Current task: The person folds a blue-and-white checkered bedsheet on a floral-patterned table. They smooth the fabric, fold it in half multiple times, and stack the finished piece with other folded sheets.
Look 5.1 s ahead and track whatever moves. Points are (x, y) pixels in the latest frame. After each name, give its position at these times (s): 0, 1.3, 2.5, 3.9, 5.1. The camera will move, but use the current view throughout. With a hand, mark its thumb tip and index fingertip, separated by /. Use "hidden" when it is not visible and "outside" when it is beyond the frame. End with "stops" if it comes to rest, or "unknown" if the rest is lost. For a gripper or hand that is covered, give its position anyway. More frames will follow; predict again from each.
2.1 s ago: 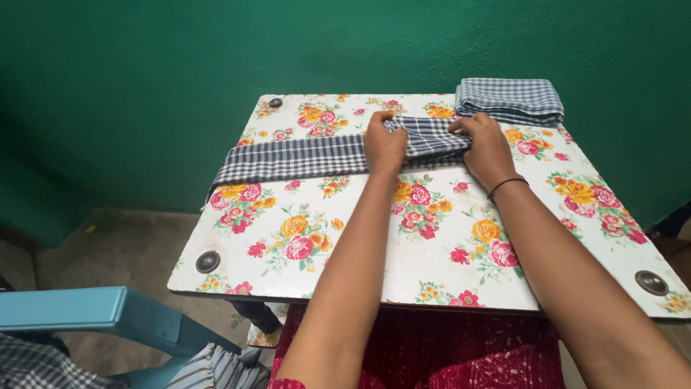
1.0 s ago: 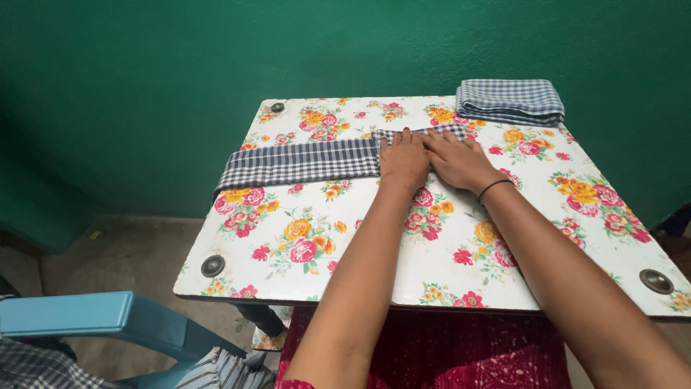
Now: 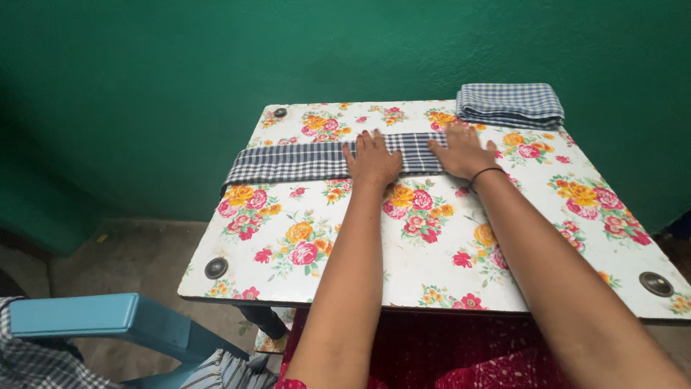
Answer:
navy-and-white checkered cloth: (337, 161) (373, 153) (340, 155) (354, 147) (373, 151)
left hand: (395, 153)/(375, 131) (423, 162)/(430, 132) (342, 136)/(324, 116) (357, 143)/(332, 125) (407, 143)/(406, 133)
right hand: (429, 144)/(451, 121) (488, 124)/(524, 132) (393, 168)/(387, 141) (408, 149)/(432, 114) (422, 136)/(453, 122)

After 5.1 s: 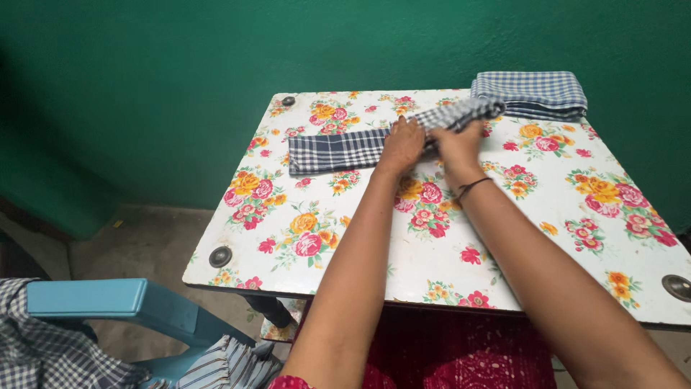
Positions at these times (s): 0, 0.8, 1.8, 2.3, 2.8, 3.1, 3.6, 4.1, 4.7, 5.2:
navy-and-white checkered cloth: (383, 144) (376, 141) (392, 149) (395, 150) (408, 147) (407, 153) (396, 149) (387, 147) (420, 146) (414, 144)
left hand: (419, 136)/(418, 125) (311, 146)/(268, 132) (237, 153)/(195, 152) (275, 118)/(236, 107) (375, 123)/(365, 80) (381, 125)/(381, 102) (322, 127)/(318, 120) (352, 132)/(358, 129) (357, 143)/(338, 125) (406, 135)/(401, 117)
right hand: (434, 128)/(467, 114) (391, 158)/(397, 134) (535, 116)/(551, 110) (417, 162)/(434, 134) (409, 126)/(420, 108) (390, 120)/(410, 107) (375, 149)/(400, 116) (386, 143)/(400, 105) (369, 151)/(378, 129) (412, 137)/(435, 115)

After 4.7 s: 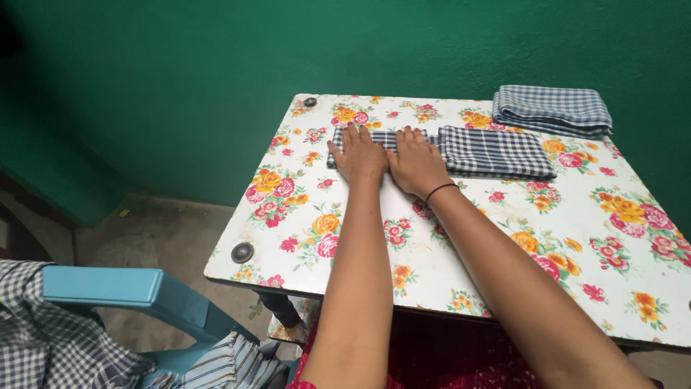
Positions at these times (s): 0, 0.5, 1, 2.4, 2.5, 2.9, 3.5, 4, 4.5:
left hand: (378, 145)/(360, 125) (429, 140)/(425, 122) (425, 147)/(430, 128) (416, 147)/(417, 133) (418, 149)/(417, 138) (425, 133)/(426, 124) (438, 147)/(436, 135) (437, 150)/(437, 135) (432, 146)/(434, 131)
right hand: (391, 153)/(401, 132) (436, 142)/(461, 121) (445, 147)/(455, 128) (436, 149)/(443, 142) (435, 147)/(441, 144) (450, 127)/(442, 124) (442, 149)/(450, 125) (471, 138)/(501, 122) (471, 132)/(501, 105)

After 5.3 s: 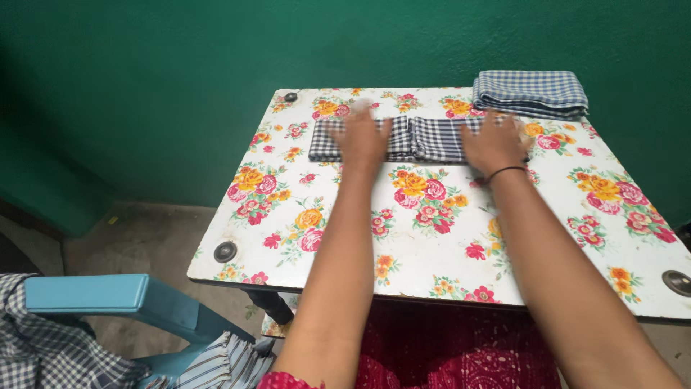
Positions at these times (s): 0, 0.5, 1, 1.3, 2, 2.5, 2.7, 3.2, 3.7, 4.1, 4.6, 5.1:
navy-and-white checkered cloth: (417, 140) (432, 139) (416, 124) (411, 130) (355, 127) (352, 126) (352, 127) (380, 129) (383, 133) (391, 130) (394, 126) (407, 116)
left hand: (395, 124)/(368, 110) (434, 141)/(427, 138) (429, 134)/(424, 136) (401, 110)/(407, 110) (292, 117)/(309, 121) (302, 113)/(311, 129) (311, 140)/(303, 126) (335, 135)/(340, 115) (357, 124)/(365, 105) (383, 128)/(365, 110) (361, 128)/(330, 113) (364, 124)/(336, 92)
right hand: (458, 126)/(488, 110) (493, 110)/(516, 98) (447, 127)/(495, 97) (430, 139)/(454, 90) (376, 155)/(372, 147) (354, 168)/(346, 157) (359, 171)/(339, 160) (411, 122)/(409, 110) (394, 137)/(393, 120) (404, 128)/(409, 106) (441, 118)/(447, 128) (438, 119)/(440, 109)

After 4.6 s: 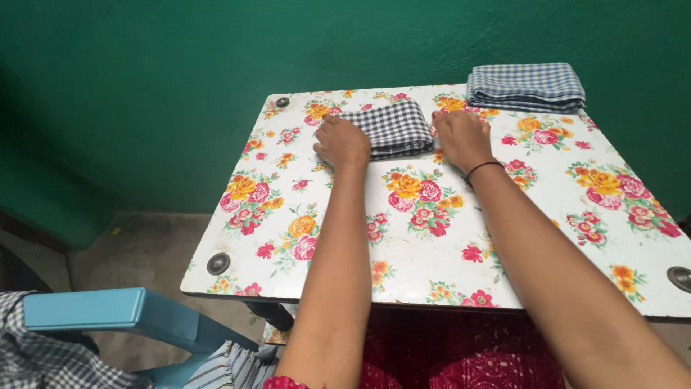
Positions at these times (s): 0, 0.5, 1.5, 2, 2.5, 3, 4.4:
navy-and-white checkered cloth: (387, 129) (397, 118) (395, 142) (398, 132) (401, 135) (412, 114) (411, 135)
left hand: (354, 132)/(322, 118) (356, 128)/(327, 97) (404, 112)/(408, 103) (395, 136)/(376, 115) (376, 136)/(345, 132) (379, 116)/(350, 82) (399, 135)/(374, 116)
right hand: (432, 118)/(440, 128) (430, 120)/(431, 109) (418, 120)/(409, 105) (414, 135)/(416, 110) (422, 137)/(457, 121) (438, 127)/(451, 95) (431, 142)/(464, 111)

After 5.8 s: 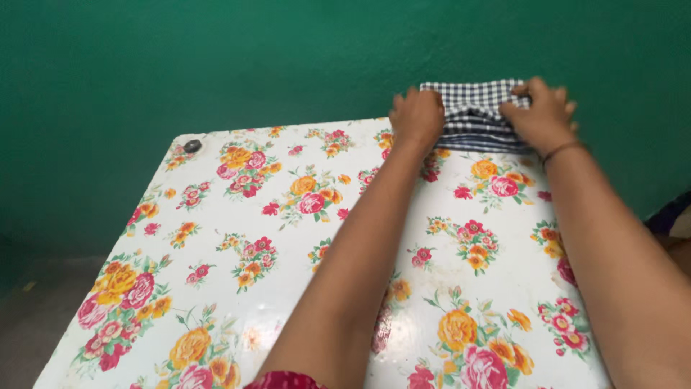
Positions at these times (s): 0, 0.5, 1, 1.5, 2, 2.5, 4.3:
navy-and-white checkered cloth: (475, 102) (472, 79) (418, 150) stops
dark checkered cloth with plaid border: outside outside outside outside outside outside (99, 212)
left hand: (435, 110)/(439, 106) (478, 107)/(475, 87) (445, 158)/(439, 130) (297, 198)/(300, 187) outside outside unknown
right hand: (507, 107)/(519, 91) (484, 92)/(480, 78) (471, 122)/(480, 99) (342, 171)/(350, 158) (65, 347)/(76, 327) outside (278, 90)/(280, 82)

